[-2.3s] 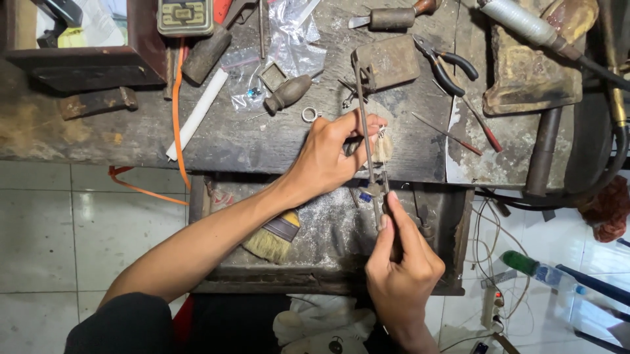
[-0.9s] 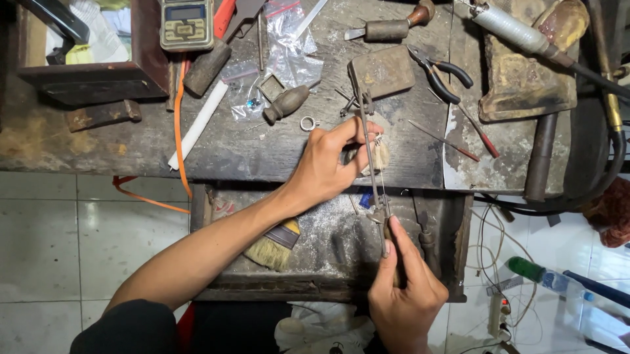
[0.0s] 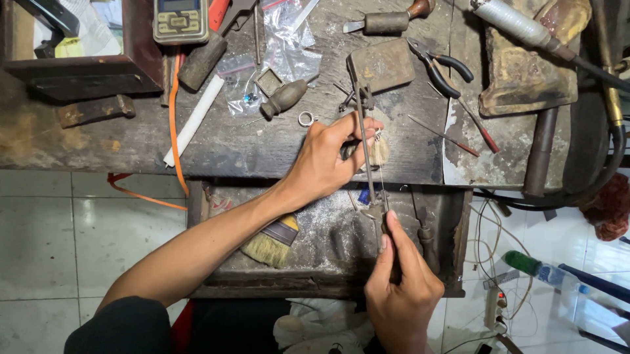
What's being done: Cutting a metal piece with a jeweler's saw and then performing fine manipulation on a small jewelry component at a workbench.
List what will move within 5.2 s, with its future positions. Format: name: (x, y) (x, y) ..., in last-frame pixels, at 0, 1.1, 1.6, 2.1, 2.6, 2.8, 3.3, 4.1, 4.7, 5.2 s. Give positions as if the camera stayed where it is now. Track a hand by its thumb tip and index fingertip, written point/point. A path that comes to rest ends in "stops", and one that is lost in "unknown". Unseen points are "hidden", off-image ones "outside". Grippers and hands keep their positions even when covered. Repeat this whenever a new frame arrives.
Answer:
jeweler's saw: (371, 177) (375, 172) (381, 184) (403, 173) (390, 174) (389, 174) (389, 174) (380, 176) (377, 166) (385, 173)
left hand: (364, 146)/(378, 120) (364, 142)/(373, 136) (364, 144)/(364, 143) (368, 141)/(367, 138) (367, 141)/(367, 138) (369, 140)/(364, 139) (365, 142)/(364, 141) stops
right hand: (388, 239)/(392, 218) (391, 234)/(394, 209) (399, 252)/(401, 228) (404, 243)/(419, 228) (396, 237)/(408, 221) (394, 236)/(404, 219) (393, 237)/(404, 222) (396, 234)/(401, 214) (394, 219)/(397, 199) (396, 228)/(406, 206)

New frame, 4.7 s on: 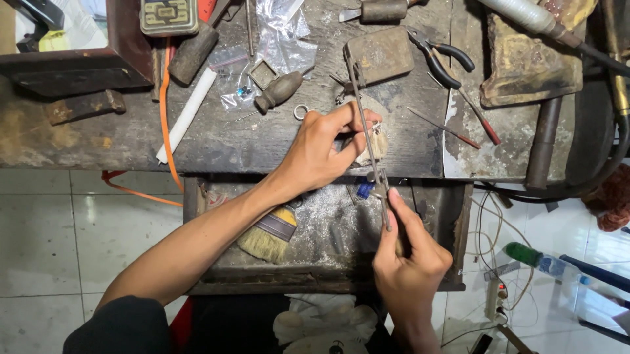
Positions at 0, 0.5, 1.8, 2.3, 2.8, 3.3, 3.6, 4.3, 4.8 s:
jeweler's saw: (374, 160) (383, 167) (389, 177) (386, 169) (444, 165) (413, 180) (388, 174) (394, 169) (393, 171)
right hand: (392, 214)/(394, 194) (394, 223)/(404, 201) (406, 239)/(413, 215) (403, 229)/(409, 204) (418, 246)/(419, 246) (403, 235)/(413, 217) (398, 232)/(405, 214) (395, 227)/(384, 229) (393, 226)/(388, 250)

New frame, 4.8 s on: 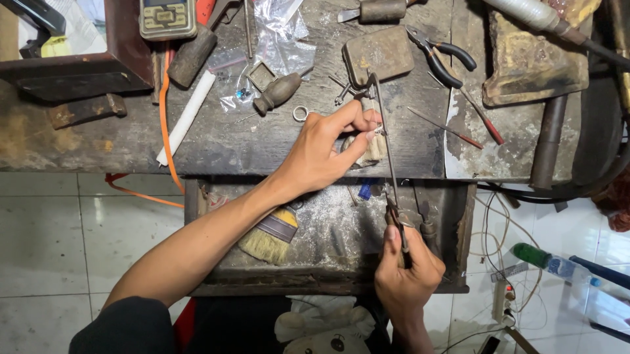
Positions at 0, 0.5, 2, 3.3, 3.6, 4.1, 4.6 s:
jeweler's saw: (392, 172) (426, 171) (485, 110) stops
patterned silver ring: (378, 130) (378, 130) (332, 83) (378, 111) (352, 86) (336, 76) (342, 78)
left hand: (366, 138)/(364, 137) (365, 136)/(367, 134) (329, 97)/(322, 81) (374, 121)/(361, 104) (347, 98)/(338, 83) (334, 88)/(324, 66) (331, 97)/(321, 70)
right hand: (392, 228)/(388, 252) (412, 230)/(416, 216) (495, 164)/(517, 143) (384, 111)/(401, 95) (421, 111)/(433, 100) (392, 102)/(384, 91) (161, 31)/outside

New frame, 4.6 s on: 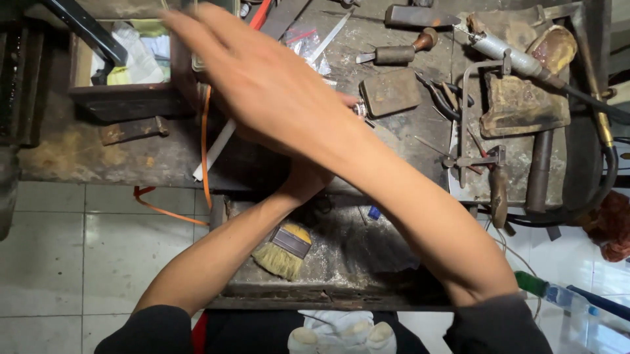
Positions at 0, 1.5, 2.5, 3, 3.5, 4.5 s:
thin needle file with red handle: (446, 154) (446, 154) (446, 154) (446, 154) (441, 129) (430, 76)
hinged wooden box lid: (148, 8) outside (86, 2) stops
left hand: (350, 125)/(342, 103) (346, 114)/(332, 115) (348, 115)/(332, 130) (353, 123)/(337, 112) (359, 120)/(349, 102) (360, 121)/(349, 102)
right hand: (225, 69)/(171, 16) (176, 25)/(169, 42) (248, 74)/(212, 41) (325, 70)/(312, 62) (425, 142)/(415, 134) (409, 110)/(395, 102)

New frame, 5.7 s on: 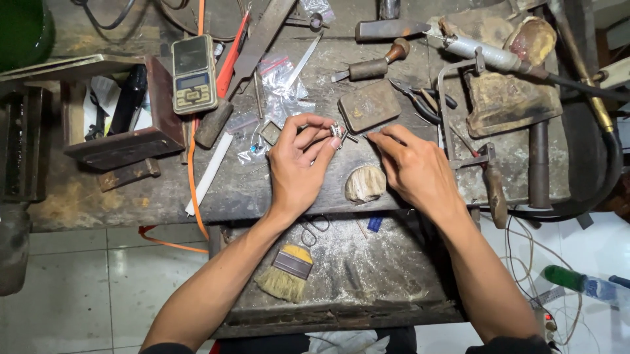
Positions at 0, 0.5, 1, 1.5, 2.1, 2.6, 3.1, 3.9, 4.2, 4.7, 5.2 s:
thin needle file with red handle: (368, 137) (370, 138) (368, 145) (368, 148) (382, 135) stops
right hand: (381, 149)/(369, 142) (384, 150)/(374, 144) (381, 155)/(370, 151) (380, 157)/(371, 152) (395, 144)/(388, 144) stops

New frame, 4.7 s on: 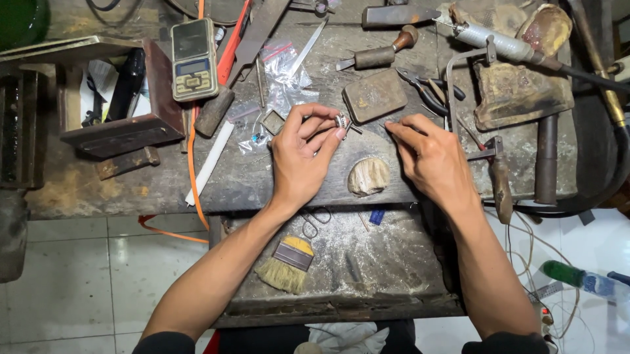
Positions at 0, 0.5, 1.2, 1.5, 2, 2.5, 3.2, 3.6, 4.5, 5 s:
patterned silver ring: (341, 121) (341, 121) (341, 122) (342, 122) (344, 124) (366, 141) (380, 156) (378, 154) (380, 160) (385, 161)
thin needle file with red handle: (387, 126) (388, 126) (388, 126) (389, 126) (397, 134) (404, 157) (409, 165) (404, 166) (398, 170) (397, 170)
left hand: (340, 131)/(327, 112) (340, 132)/(328, 113) (340, 132)/(328, 110) (340, 133)/(327, 109) (344, 134)/(333, 107) (366, 151)/(366, 131) (385, 164)/(384, 152) (385, 164)/(382, 139) (376, 164)/(382, 156) (375, 161)/(384, 152)
right hand: (397, 139)/(388, 136) (399, 139)/(389, 134) (399, 138)/(390, 133) (399, 138)/(389, 133) (405, 138)/(394, 132) (412, 162)/(402, 158) (417, 169)/(408, 164) (413, 171)/(403, 166) (407, 172)/(397, 169) (407, 172)/(394, 169)

